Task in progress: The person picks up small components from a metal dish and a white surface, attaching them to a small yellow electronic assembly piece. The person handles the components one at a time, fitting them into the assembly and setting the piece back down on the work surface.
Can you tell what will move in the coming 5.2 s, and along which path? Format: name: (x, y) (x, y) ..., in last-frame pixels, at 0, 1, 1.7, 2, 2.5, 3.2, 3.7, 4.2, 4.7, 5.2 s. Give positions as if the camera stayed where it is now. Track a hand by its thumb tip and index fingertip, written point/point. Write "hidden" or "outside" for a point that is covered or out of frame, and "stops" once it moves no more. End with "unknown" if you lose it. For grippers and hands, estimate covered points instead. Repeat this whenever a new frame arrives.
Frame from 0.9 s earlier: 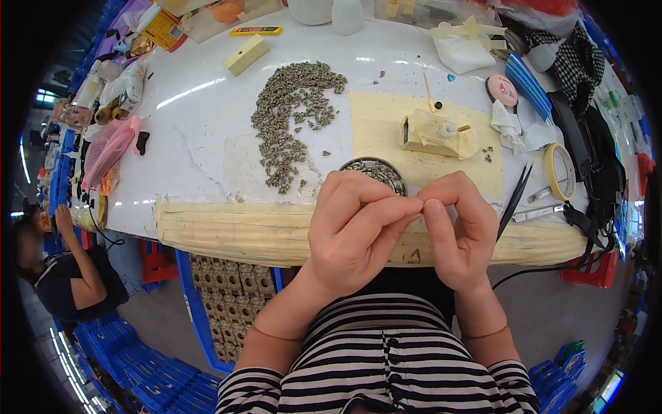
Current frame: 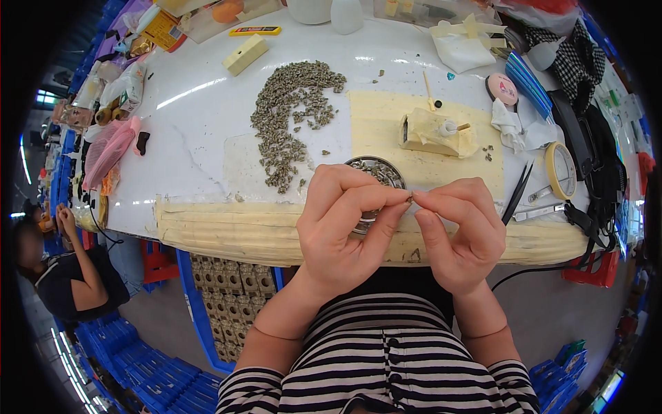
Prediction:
small metal component: (411, 199) (413, 202) (413, 205) (411, 200) (411, 201) (412, 201) (411, 199) (415, 201) (418, 205) (421, 206)
left hand: (399, 203)/(398, 196) (401, 206)/(403, 196) (400, 204)/(403, 196) (400, 205)/(399, 196) (399, 203)/(402, 196) (400, 204)/(401, 197) (399, 203)/(400, 196) (401, 205)/(404, 197) (403, 209)/(406, 201) (406, 213)/(410, 204)

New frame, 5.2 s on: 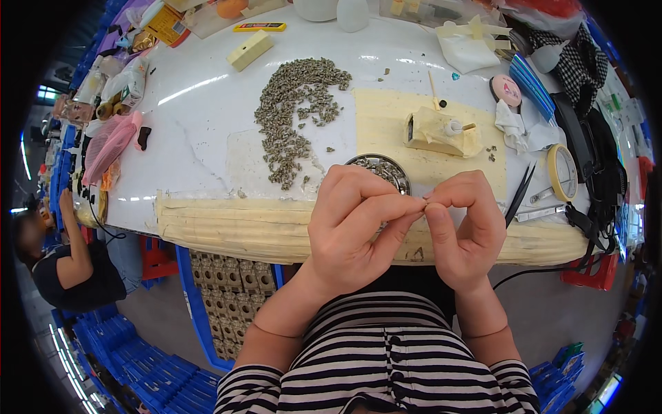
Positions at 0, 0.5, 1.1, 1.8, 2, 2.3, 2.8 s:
small metal component: (426, 205) (419, 203) (424, 201) (415, 198) (415, 195) (415, 200) (413, 188)
left hand: (410, 211)/(415, 202) (406, 207)/(409, 198) (408, 204)/(412, 197) (404, 201)/(405, 194) (403, 200)/(403, 193) (404, 203)/(404, 194) (400, 193)/(403, 186)
right hand: (418, 206)/(431, 202) (415, 208)/(428, 200) (416, 207)/(430, 200) (412, 209)/(422, 193) (414, 209)/(424, 190) (410, 207)/(415, 188) (413, 199)/(423, 186)

